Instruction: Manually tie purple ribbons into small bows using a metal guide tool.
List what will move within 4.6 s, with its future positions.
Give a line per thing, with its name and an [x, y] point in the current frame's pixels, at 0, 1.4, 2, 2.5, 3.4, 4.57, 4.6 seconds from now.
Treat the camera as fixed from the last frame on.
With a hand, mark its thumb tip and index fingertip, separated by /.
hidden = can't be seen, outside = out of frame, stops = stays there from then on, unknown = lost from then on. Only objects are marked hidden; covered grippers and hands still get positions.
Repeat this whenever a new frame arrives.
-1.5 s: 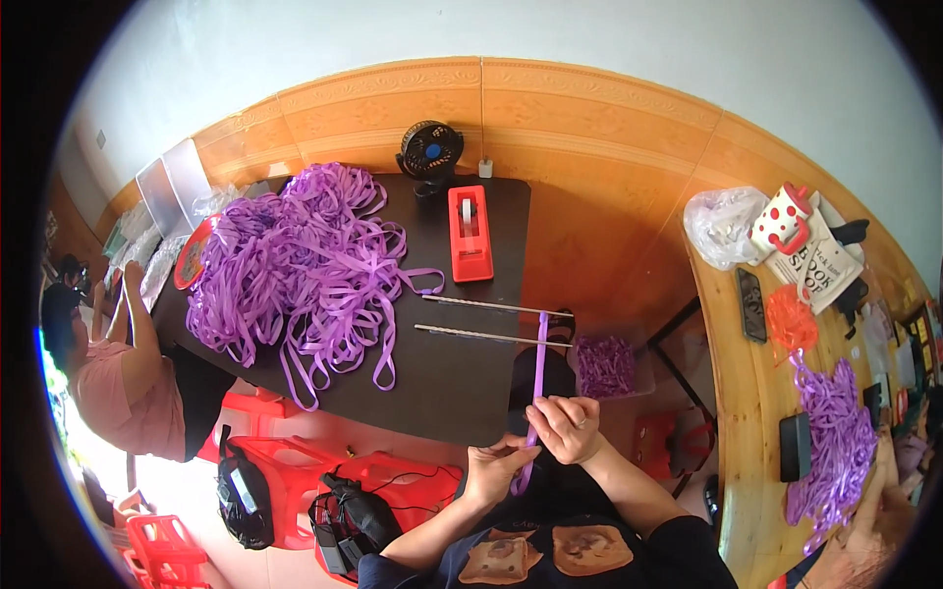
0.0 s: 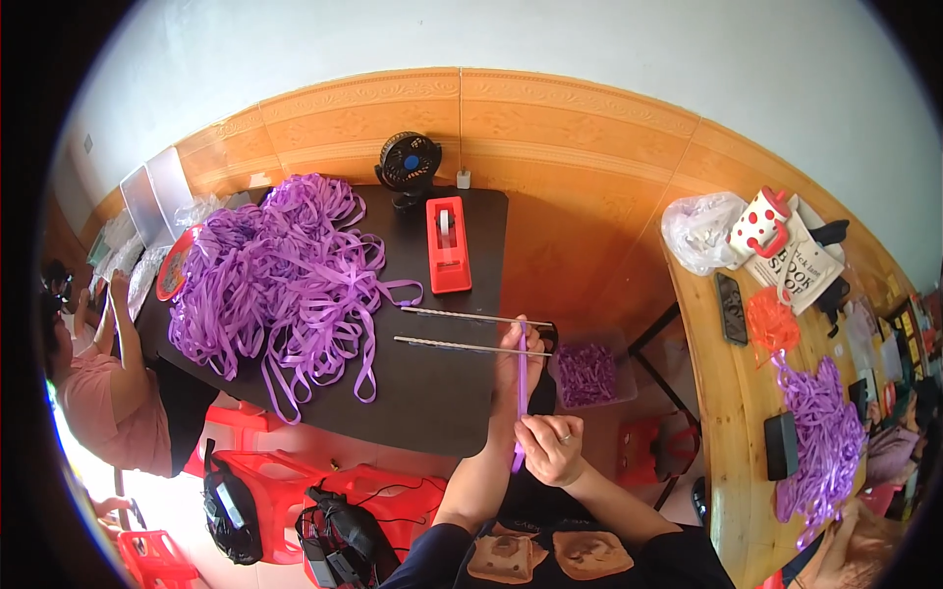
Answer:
purple ribbon: [522, 386] [529, 314] [523, 349] [512, 339] [520, 342] stops
left hand: [515, 327]/[524, 321] [517, 339]/[519, 330] [520, 341]/[525, 333] [515, 331]/[521, 328] [513, 319]/[523, 316] [517, 340]/[523, 336] [518, 345]/[524, 341]
right hand: [525, 437]/[521, 427] [526, 282]/[522, 290] [523, 334]/[511, 339] [529, 355]/[530, 330] [522, 329]/[514, 312] [522, 327]/[521, 324] [522, 330]/[521, 328]

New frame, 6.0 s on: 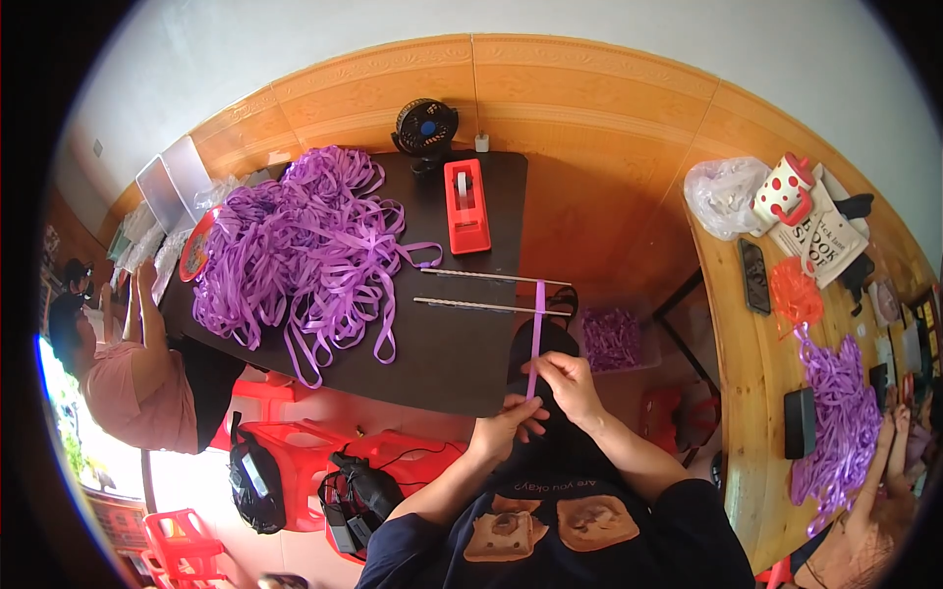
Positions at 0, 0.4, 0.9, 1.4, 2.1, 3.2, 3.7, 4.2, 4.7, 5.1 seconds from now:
purple ribbon: [536, 339] [538, 335] [543, 323] [546, 286] [540, 305] [536, 301] [539, 302] [539, 303] [545, 302] [543, 310]
left hand: [533, 401]/[538, 406] [536, 405]/[541, 411] [545, 384]/[548, 371] [544, 313]/[538, 299] [540, 305]/[546, 296] [537, 316]/[544, 304] [516, 311]/[540, 321] [498, 299]/[544, 314] stops
right hand: [537, 367]/[530, 370] [542, 385]/[536, 372] [550, 347]/[543, 334] [543, 255]/[541, 262] [548, 317]/[540, 297] [542, 329]/[535, 328] [539, 327]/[532, 333] [562, 279]/[558, 276] [472, 212]/[478, 225] [474, 220]/[474, 230]

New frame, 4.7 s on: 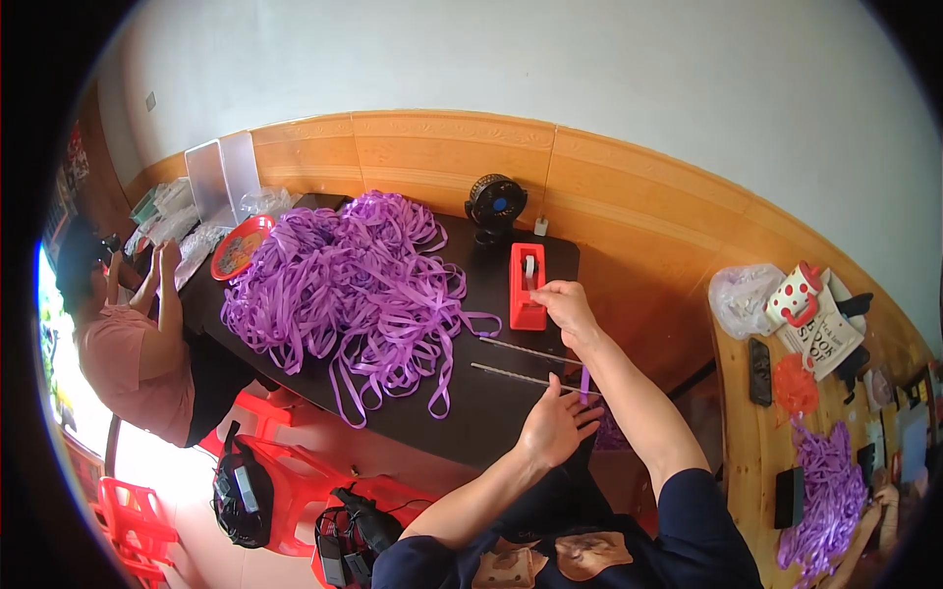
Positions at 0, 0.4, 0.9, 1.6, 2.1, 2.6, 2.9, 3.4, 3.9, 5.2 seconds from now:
right hand: [530, 292]/[532, 304] [534, 301]/[533, 310] [530, 324]/[536, 331] [597, 374]/[602, 381] [585, 385]/[590, 385] [580, 385]/[591, 386] [579, 383]/[594, 387] [577, 380]/[594, 383] [595, 389]/[587, 391] [586, 379]/[592, 348]

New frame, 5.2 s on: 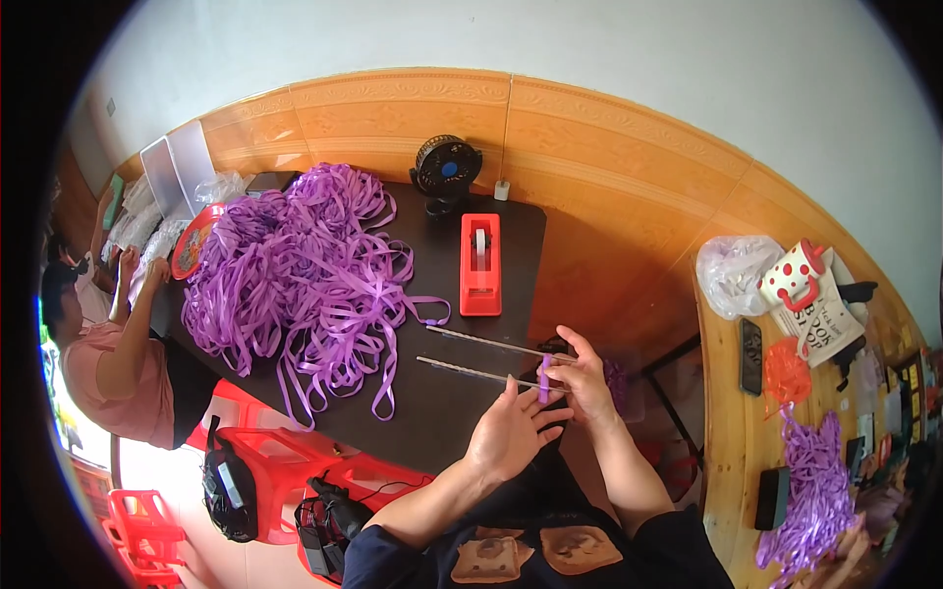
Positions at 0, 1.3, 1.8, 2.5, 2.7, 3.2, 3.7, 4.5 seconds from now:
purple ribbon: [545, 378] [543, 378] [542, 377] [557, 391] [611, 389] hidden hidden hidden
purple ribbon: [385, 390] [385, 390] [385, 390] [385, 390] [385, 390] [385, 390] [387, 385] [427, 381]
left hand: [508, 379]/[554, 386] [499, 376]/[551, 388] [502, 376]/[554, 390] [560, 439]/[591, 439] [521, 493]/[625, 496] outside [398, 410]/[395, 408] [373, 347]/[367, 337]
right hand: [551, 369]/[560, 330] [570, 353]/[536, 331] [550, 371]/[534, 337] [567, 362]/[556, 343] [623, 365]/[615, 347] [626, 386]/[629, 375] [606, 421]/[606, 413] outside

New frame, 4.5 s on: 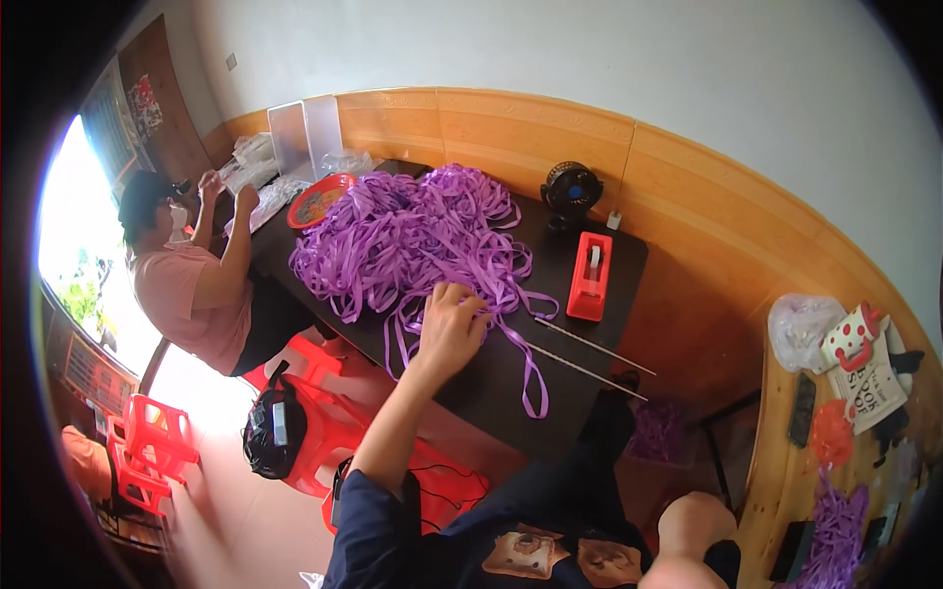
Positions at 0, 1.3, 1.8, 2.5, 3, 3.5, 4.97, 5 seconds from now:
purple ribbon: [526, 361] [592, 463] [669, 445] [625, 467] [637, 467] [607, 490] [605, 432] [600, 433]
left hand: [487, 320]/[484, 310] [521, 331]/[521, 320] [613, 467]/[619, 472] [641, 449]/[646, 464] [625, 461]/[631, 463] [628, 470]/[619, 474] [373, 334]/[382, 337] [373, 335]/[382, 337]
right hand: outside [643, 471]/[646, 466] [733, 431]/[738, 424] [635, 472]/[642, 441] [664, 471]/[671, 444] [639, 475]/[641, 459] [797, 470]/[799, 470] [796, 470]/[798, 472]

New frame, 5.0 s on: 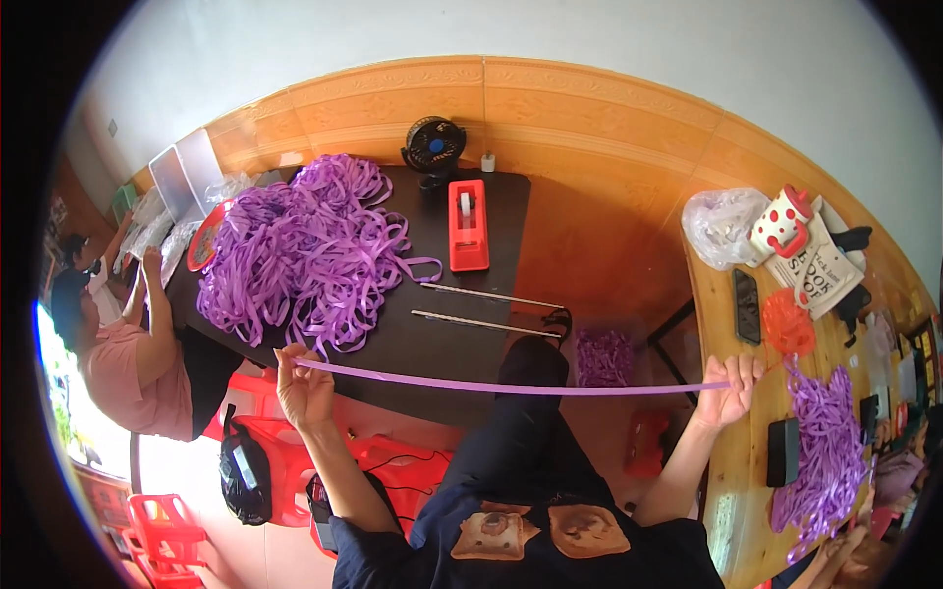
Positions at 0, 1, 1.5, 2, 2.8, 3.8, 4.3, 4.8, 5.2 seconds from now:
purple ribbon: [508, 389] [463, 397] [478, 385] [485, 370] [564, 411] [570, 424] [563, 421] [584, 416] [578, 398]
left hand: [276, 353]/[284, 352] [265, 374]/[278, 367] [279, 361]/[288, 354] [313, 342]/[329, 333] [539, 408]/[545, 398] [558, 415]/[562, 412] [554, 413]/[559, 408] [564, 430]/[571, 416] [571, 422]/[576, 422]
right hand: [754, 376]/[758, 377] [731, 378]/[734, 378] [732, 370]/[732, 370] [731, 362]/[727, 358] [589, 405]/[582, 395] [564, 420]/[576, 418] [563, 422]/[568, 410] [606, 403]/[601, 399] [595, 364]/[596, 353]

